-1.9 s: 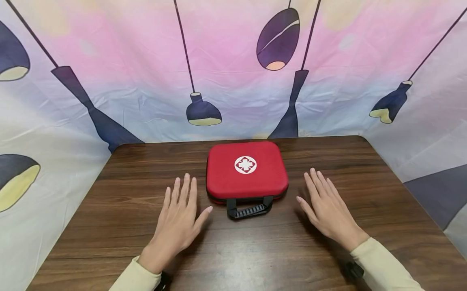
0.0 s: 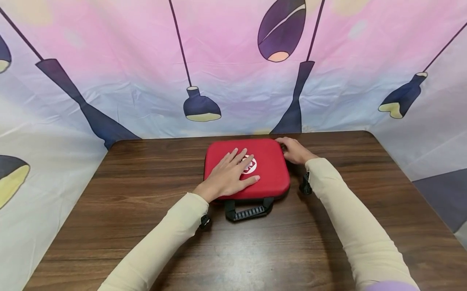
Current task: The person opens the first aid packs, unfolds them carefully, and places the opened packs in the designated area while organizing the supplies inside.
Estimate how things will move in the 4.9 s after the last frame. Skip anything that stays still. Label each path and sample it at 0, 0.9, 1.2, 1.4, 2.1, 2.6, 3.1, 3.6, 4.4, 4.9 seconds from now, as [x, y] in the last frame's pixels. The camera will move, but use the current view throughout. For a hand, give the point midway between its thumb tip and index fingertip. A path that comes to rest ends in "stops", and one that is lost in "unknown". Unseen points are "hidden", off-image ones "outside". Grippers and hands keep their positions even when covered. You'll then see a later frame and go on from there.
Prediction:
right hand: [271, 147] [275, 148] [276, 148] [277, 149] [281, 158] [282, 159] [287, 169] [291, 183] [284, 199] [287, 195]

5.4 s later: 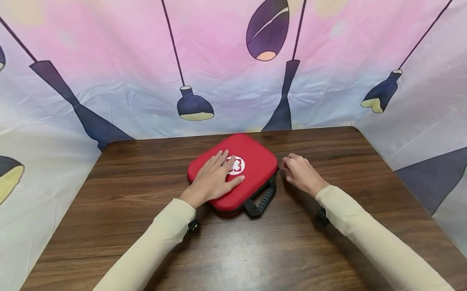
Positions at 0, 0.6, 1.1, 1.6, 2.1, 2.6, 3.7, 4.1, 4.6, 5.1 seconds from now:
left hand: [233, 168] [229, 176] [231, 180] [235, 177] unknown
right hand: [280, 169] [266, 153] [264, 152] [265, 150] [268, 156] [271, 163] [278, 176] [279, 190] [276, 206] [268, 213]

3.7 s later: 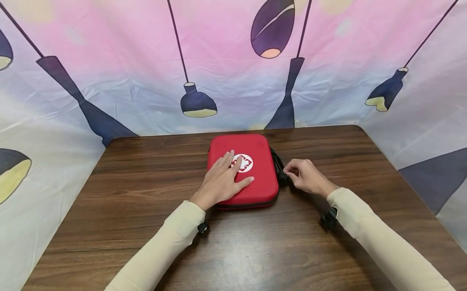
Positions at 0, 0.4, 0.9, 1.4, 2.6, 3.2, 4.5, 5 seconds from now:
red zippered first aid case: [242, 170] [243, 169] [242, 170] [243, 169] [233, 171] [233, 174] stops
right hand: [280, 174] [282, 188] [278, 204] [271, 210] [280, 175] [271, 155] [278, 173] [281, 186]

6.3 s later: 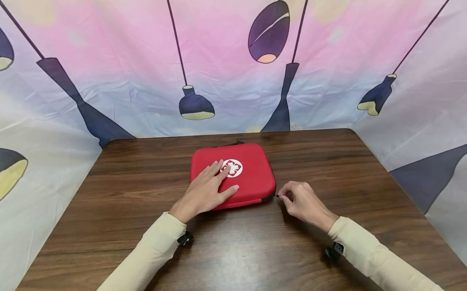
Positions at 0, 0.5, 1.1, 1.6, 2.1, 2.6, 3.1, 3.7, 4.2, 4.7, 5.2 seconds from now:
red zippered first aid case: [232, 175] [229, 177] [229, 182] [234, 181] [235, 176] [236, 176] [235, 176] [235, 174] [237, 171] [241, 170] [245, 172]
left hand: [227, 179] [224, 182] [226, 189] [234, 189] [236, 182] [212, 184] [199, 203] [200, 201] [201, 194] [212, 186] [229, 175]
right hand: [276, 197] [277, 179] [266, 159] [261, 152] [264, 155] [265, 153] [257, 165] [257, 168] [258, 169] [245, 169] [236, 163]

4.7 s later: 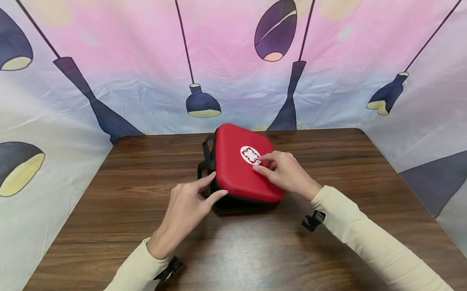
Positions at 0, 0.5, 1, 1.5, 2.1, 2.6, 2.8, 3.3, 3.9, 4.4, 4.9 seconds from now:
red zippered first aid case: [245, 168] [249, 169] [255, 171] [260, 168] [264, 168] [272, 172] [273, 173] stops
left hand: [216, 183] [233, 172] [249, 165] [207, 173] [201, 187] stops
right hand: [249, 167] [240, 161] [252, 154] [274, 146] [299, 144] [333, 158] [340, 167] [341, 185] [326, 166] [280, 171] [259, 179]

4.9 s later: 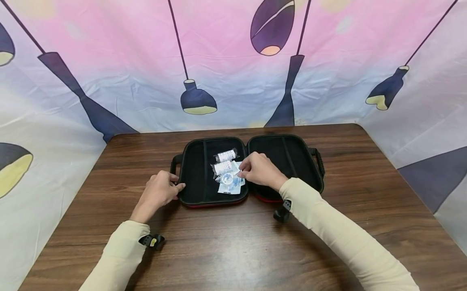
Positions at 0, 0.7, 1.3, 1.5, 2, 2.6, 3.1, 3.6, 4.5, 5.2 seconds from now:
tape roll in clear packet: [228, 179] [232, 176] [257, 163] [269, 159] [290, 150] [296, 148] [287, 150] [281, 151] stops
right hand: [232, 174] [235, 174] [262, 161] [274, 157] [296, 152] [299, 151] [291, 153] [286, 154] [271, 149] [234, 158]

